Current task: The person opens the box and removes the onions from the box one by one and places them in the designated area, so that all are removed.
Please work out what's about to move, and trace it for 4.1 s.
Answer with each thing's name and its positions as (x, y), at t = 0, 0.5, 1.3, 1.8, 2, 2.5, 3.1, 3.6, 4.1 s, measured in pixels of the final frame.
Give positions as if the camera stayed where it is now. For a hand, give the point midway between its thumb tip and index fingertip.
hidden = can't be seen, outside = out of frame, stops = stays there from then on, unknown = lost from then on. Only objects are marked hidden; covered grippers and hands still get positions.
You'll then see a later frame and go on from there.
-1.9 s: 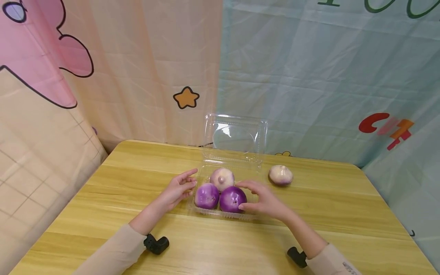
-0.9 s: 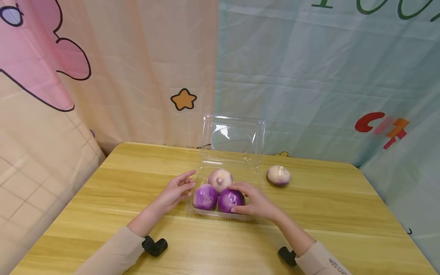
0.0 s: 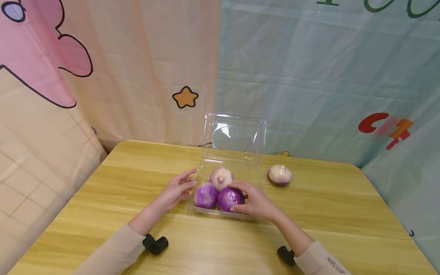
dark purple onion: (231, 199) (231, 199) (234, 197) (238, 193) (241, 192) (248, 189) (257, 187) (264, 185) (277, 183)
right hand: (228, 199) (228, 198) (232, 195) (236, 191) (239, 190) (246, 187) (255, 185) (263, 183) (276, 181)

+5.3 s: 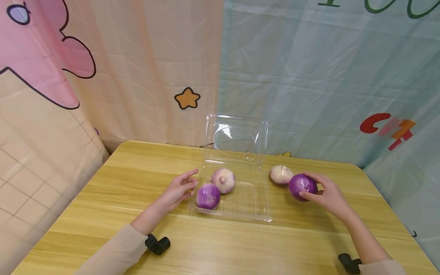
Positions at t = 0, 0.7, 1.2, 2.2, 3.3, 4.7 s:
dark purple onion: (302, 187) (307, 186) (308, 183) (307, 179) stops
right hand: (301, 184) (307, 182) (307, 178) (308, 168) (267, 160) (233, 174)

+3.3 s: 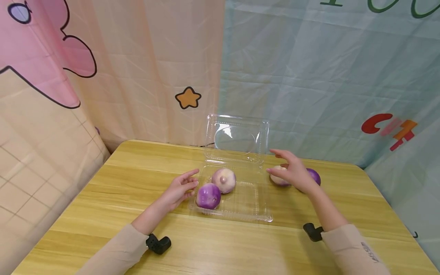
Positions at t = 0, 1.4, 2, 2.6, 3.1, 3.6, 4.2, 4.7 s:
pale pink onion: (224, 180) (224, 180) (224, 180) (224, 180) (224, 180) (225, 180) (229, 181) (234, 181)
right hand: (268, 160) (234, 174) (227, 178) (224, 178) (224, 178) (224, 179) (230, 179) (234, 179)

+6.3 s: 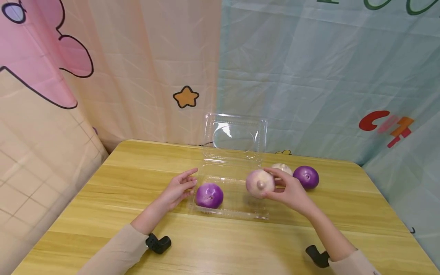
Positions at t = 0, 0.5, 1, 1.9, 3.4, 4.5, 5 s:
pale pink onion: (261, 184) (272, 185) (282, 186) (284, 193) stops
right hand: (262, 184) (275, 185) (285, 186) (287, 190) (295, 183) (262, 179) (238, 183)

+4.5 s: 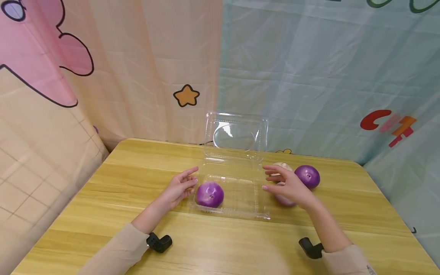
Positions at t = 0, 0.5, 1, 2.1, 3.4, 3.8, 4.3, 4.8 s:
light purple onion: (210, 195) (210, 195) (210, 195) (210, 195) (225, 190) (234, 189) (248, 188) (261, 187)
right hand: (262, 178) (238, 182) (219, 189) (205, 192) (222, 188) (231, 185) (245, 184) (260, 183)

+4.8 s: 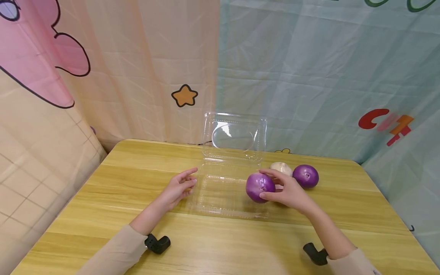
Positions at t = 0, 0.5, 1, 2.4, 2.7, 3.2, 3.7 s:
light purple onion: (261, 187) (276, 186) (291, 186) (313, 194) stops
right hand: (259, 184) (276, 182) (293, 182) (315, 188) (316, 191) stops

